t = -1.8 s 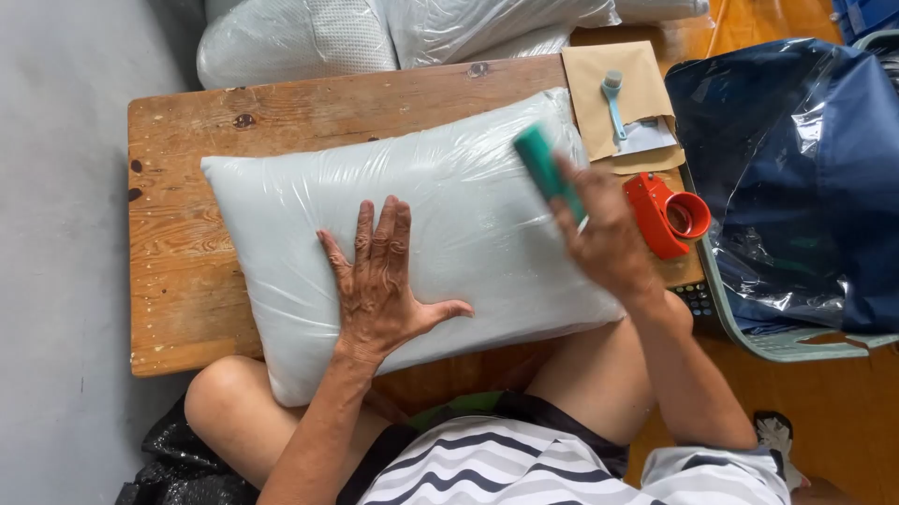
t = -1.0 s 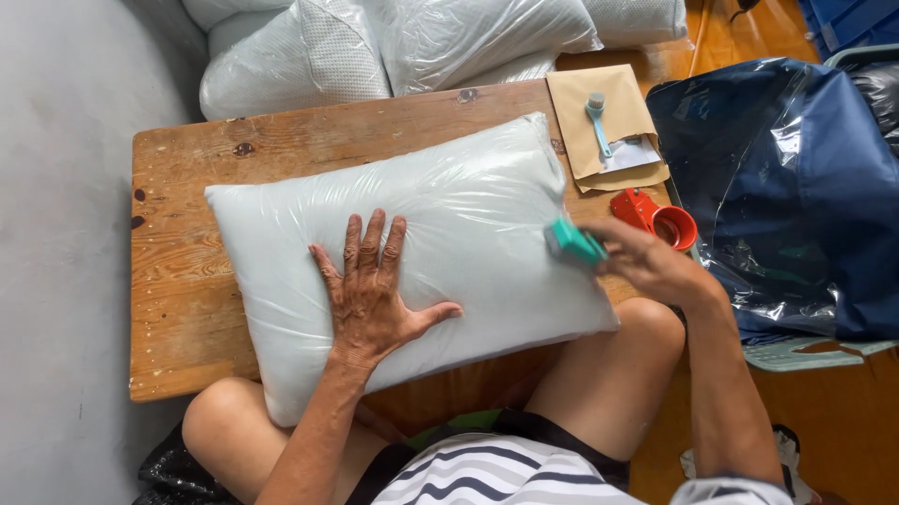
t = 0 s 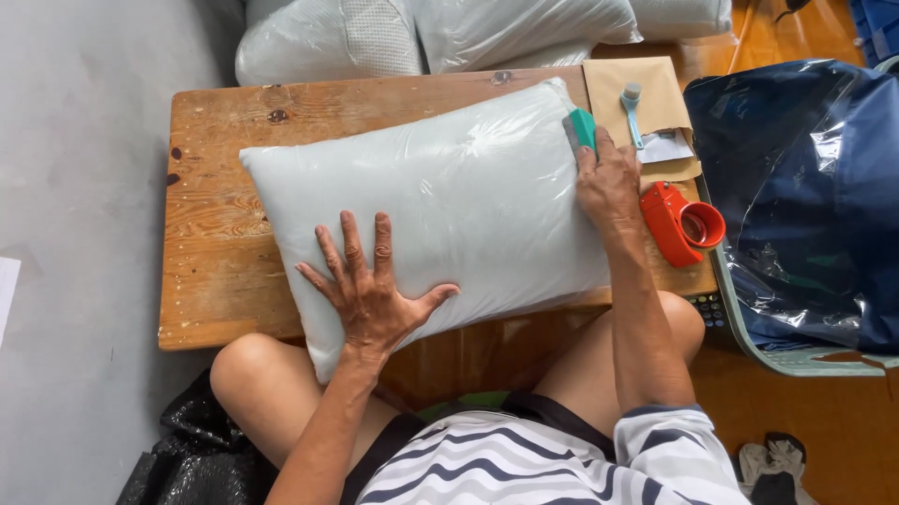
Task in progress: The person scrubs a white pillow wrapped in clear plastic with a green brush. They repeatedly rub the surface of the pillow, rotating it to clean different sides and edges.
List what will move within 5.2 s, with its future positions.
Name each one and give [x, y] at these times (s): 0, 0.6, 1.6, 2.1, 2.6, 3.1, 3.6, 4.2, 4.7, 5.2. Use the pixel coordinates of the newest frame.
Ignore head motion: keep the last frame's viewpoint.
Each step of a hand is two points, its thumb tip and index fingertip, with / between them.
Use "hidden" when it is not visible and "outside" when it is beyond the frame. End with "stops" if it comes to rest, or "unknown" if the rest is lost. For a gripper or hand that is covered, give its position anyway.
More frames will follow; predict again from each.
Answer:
green scrub brush: [583, 143] [600, 163] [485, 258] [651, 233] [599, 274] [502, 259] [766, 68] [491, 146] [353, 207] [354, 173]
left hand: [461, 288]/[382, 215] [448, 291]/[360, 218] [385, 298]/[308, 242] [383, 295]/[310, 242] [373, 294]/[307, 243] [374, 293]/[306, 241] [373, 300]/[306, 246] [379, 309]/[308, 253] [385, 313]/[310, 262] [386, 313]/[307, 259]
right hand: [587, 146]/[599, 125] [597, 176]/[617, 149] [482, 280]/[504, 240] [638, 247]/[670, 225] [578, 288]/[620, 272] [503, 287]/[519, 250] [777, 43]/[774, 55] [496, 173]/[497, 123] [368, 232]/[345, 193] [362, 204]/[345, 157]

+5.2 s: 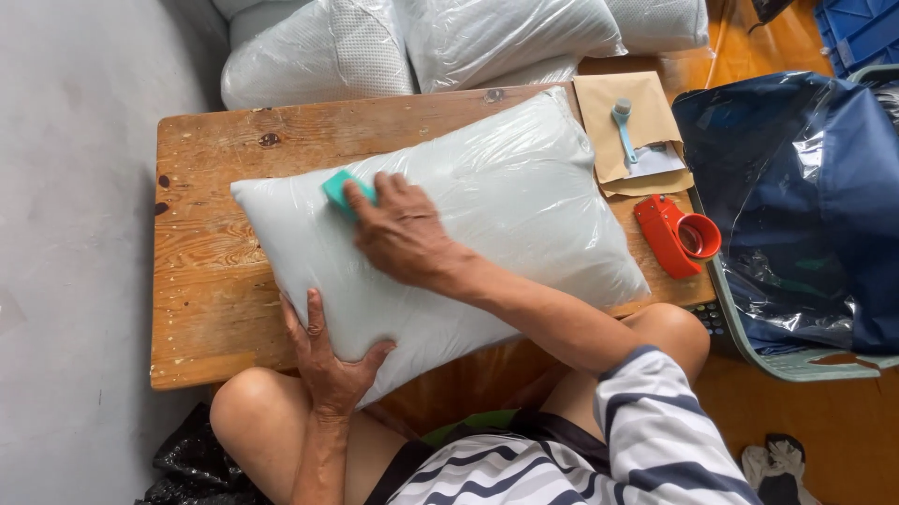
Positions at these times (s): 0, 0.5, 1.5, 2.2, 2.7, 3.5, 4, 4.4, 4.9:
white pillow wrapped in clear plastic: [442, 238] [443, 246] [440, 247] [444, 241] [442, 239] [443, 224] [434, 220] [433, 232] [431, 231]
green scrub brush: [355, 198] [553, 81] [604, 226] [557, 255] [601, 272] [451, 361] [405, 395] [527, 216] [560, 156]
left hand: [394, 341]/[311, 290] [398, 342]/[312, 292] [404, 340]/[316, 297] [387, 343]/[292, 308] [380, 320]/[305, 298] [398, 322]/[322, 309] [348, 321]/[337, 304] [375, 342]/[343, 320] [280, 330]/[294, 298]
right hand: [364, 229]/[346, 182] [562, 99]/[565, 53] [598, 241]/[619, 219] [554, 273]/[579, 244] [582, 293]/[616, 271] [462, 370]/[453, 342] [421, 412]/[402, 383] [533, 242]/[538, 198] [563, 170]/[580, 132]

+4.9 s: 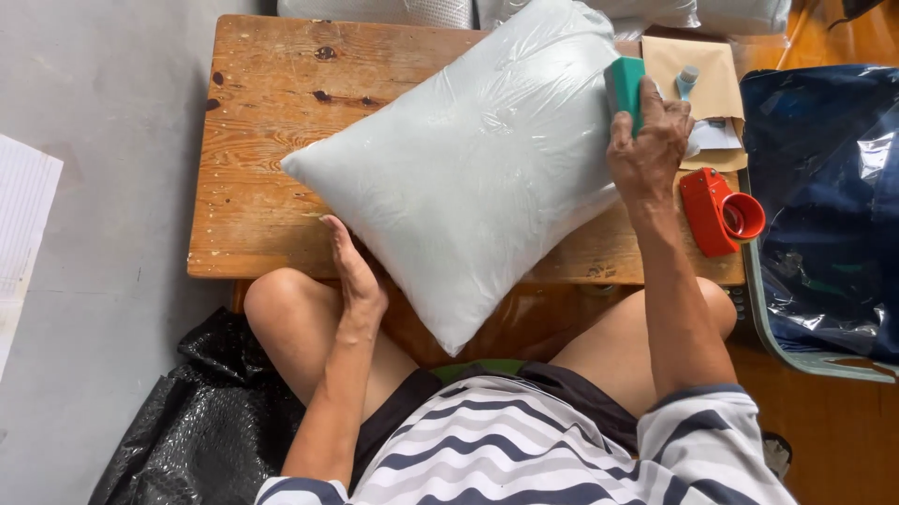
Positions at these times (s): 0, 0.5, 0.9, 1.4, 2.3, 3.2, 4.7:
white pillow wrapped in clear plastic: [483, 154] [484, 154] [500, 152] [508, 151] [515, 156] [502, 150] [493, 149]
green scrub brush: [628, 97] [522, 144] [404, 271] [411, 218] [518, 33] [423, 275] [430, 289]
left hand: [326, 221]/[338, 201] [319, 153]/[355, 149] [318, 170]/[353, 165] [335, 189]/[359, 163] [349, 183]/[365, 167] [314, 149]/[356, 149] [369, 213]/[389, 215]
right hand: [628, 112]/[654, 74] [535, 175]/[533, 129] [423, 292]/[392, 259] [424, 248]/[412, 203] [503, 38]/[528, 50] [450, 276]/[412, 264] [453, 305]/[425, 277]

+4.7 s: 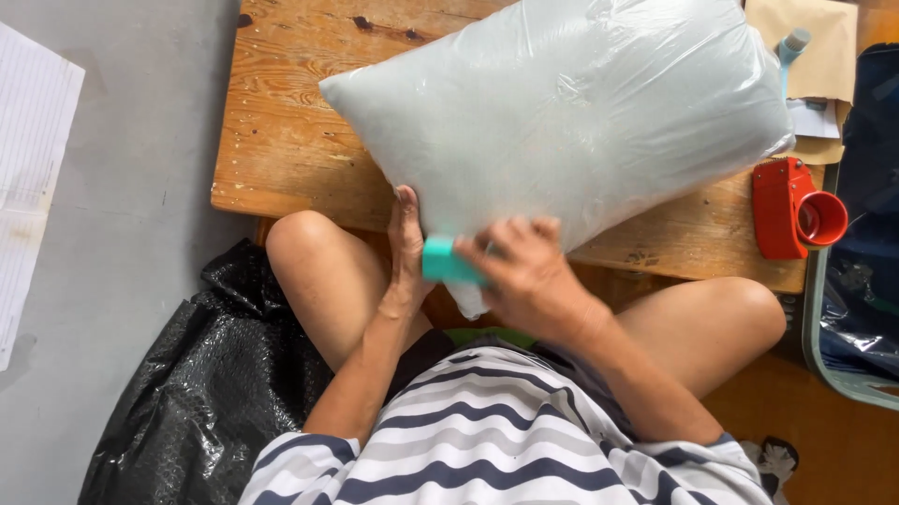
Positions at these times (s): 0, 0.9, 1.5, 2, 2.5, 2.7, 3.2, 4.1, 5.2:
white pillow wrapped in clear plastic: [555, 109] [571, 107] [571, 107] [565, 75] [554, 70] [554, 63] [553, 72] [548, 88] [543, 73]
green scrub brush: [461, 260] [732, 160] [616, 271] [700, 109] [577, 222] [745, 162] [724, 192] [509, 306] [531, 125]
left hand: [405, 169]/[425, 172] [445, 169]/[451, 159] [377, 168]/[365, 174] [461, 226]/[436, 220] [488, 193]/[532, 188] [532, 194]/[531, 190] [514, 199]/[527, 199] [448, 215]/[518, 223] [461, 209]/[546, 223]
right hand: [483, 279]/[458, 246] [699, 179]/[750, 154] [589, 298]/[623, 262] [698, 141]/[726, 94] [570, 251]/[590, 211] [720, 176]/[774, 150] [702, 212]/[748, 188] [529, 326]/[502, 288] [563, 150]/[527, 96]

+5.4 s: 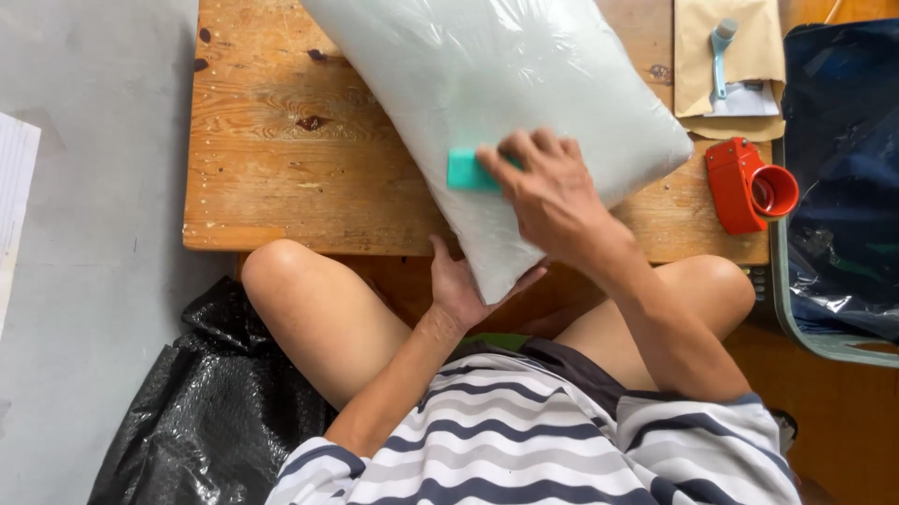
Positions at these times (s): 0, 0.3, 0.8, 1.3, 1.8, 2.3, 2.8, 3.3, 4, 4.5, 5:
white pillow wrapped in clear plastic: [492, 84] [490, 85] [490, 84] [497, 83] [497, 83] [478, 76] [485, 65] [478, 75] [479, 79] [466, 80] [455, 80]
green scrub brush: [486, 170] [501, 318] [663, 129] [510, 282] [597, 199] [715, 59] [429, 286] [622, 94] [445, 167] [418, 238] [347, 203]
left hand: [426, 216]/[509, 215] [425, 222]/[506, 225] [482, 215]/[495, 222] [475, 220]/[509, 234] outside [391, 211]/[326, 204] [398, 166]/[383, 172] [403, 187]/[412, 191] [379, 199]/[434, 192] [408, 227]/[434, 220] [362, 258]/[408, 221]
right hand: [510, 186]/[480, 157] [526, 327]/[498, 296] [657, 156]/[683, 114] [508, 303]/[522, 260] [585, 220]/[618, 185] [698, 87]/[766, 31] [443, 296]/[433, 260] [593, 122]/[632, 83] [460, 189]/[447, 140] [440, 245]/[403, 236] [355, 208]/[347, 202]

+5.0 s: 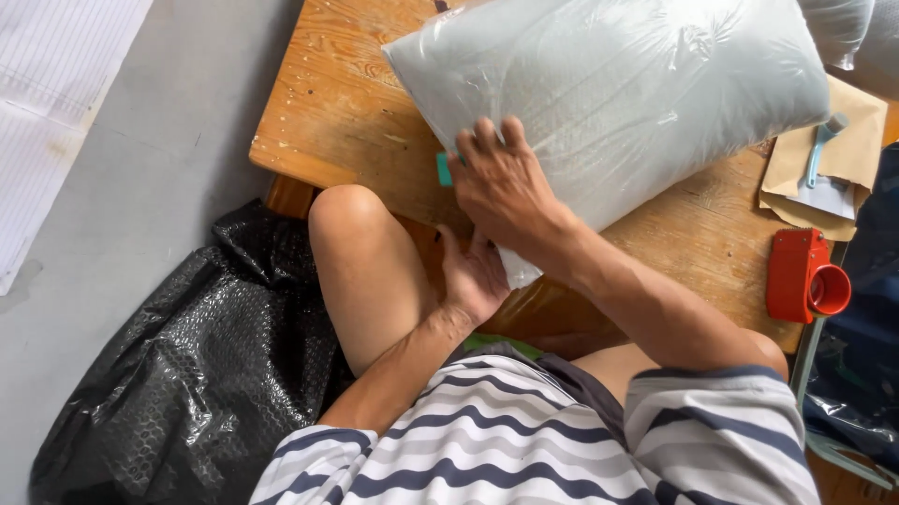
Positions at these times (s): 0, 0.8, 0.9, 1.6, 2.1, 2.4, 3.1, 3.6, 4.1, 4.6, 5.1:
white pillow wrapped in clear plastic: [601, 81] [617, 97] [620, 96] [607, 105] [615, 106] [612, 106] [632, 110] [647, 103] [652, 107] [667, 106] [655, 97]
green scrub brush: [461, 168] [630, 189] [711, 145] [744, 36] [553, 309] [647, 169] [758, 146] [657, 308] [785, 203] [719, 237] [599, 282]
left hand: [437, 226]/[492, 204] [533, 227]/[527, 212] [538, 236]/[529, 211] [530, 250]/[524, 222] [506, 234]/[534, 227] [530, 234]/[542, 226] [548, 241]/[557, 223] [548, 191]/[532, 201] [580, 222]/[547, 205] [593, 191]/[592, 201] [562, 191]/[601, 213]
right hand: [467, 176]/[461, 168] [625, 214]/[638, 180] [695, 162]/[757, 136] [742, 49]/[762, 13] [573, 314]/[545, 292] [643, 194]/[668, 151] [747, 154]/[779, 135] [642, 325]/[680, 300] [760, 219]/[818, 202] [708, 261]/[746, 227] [603, 300]/[621, 268]

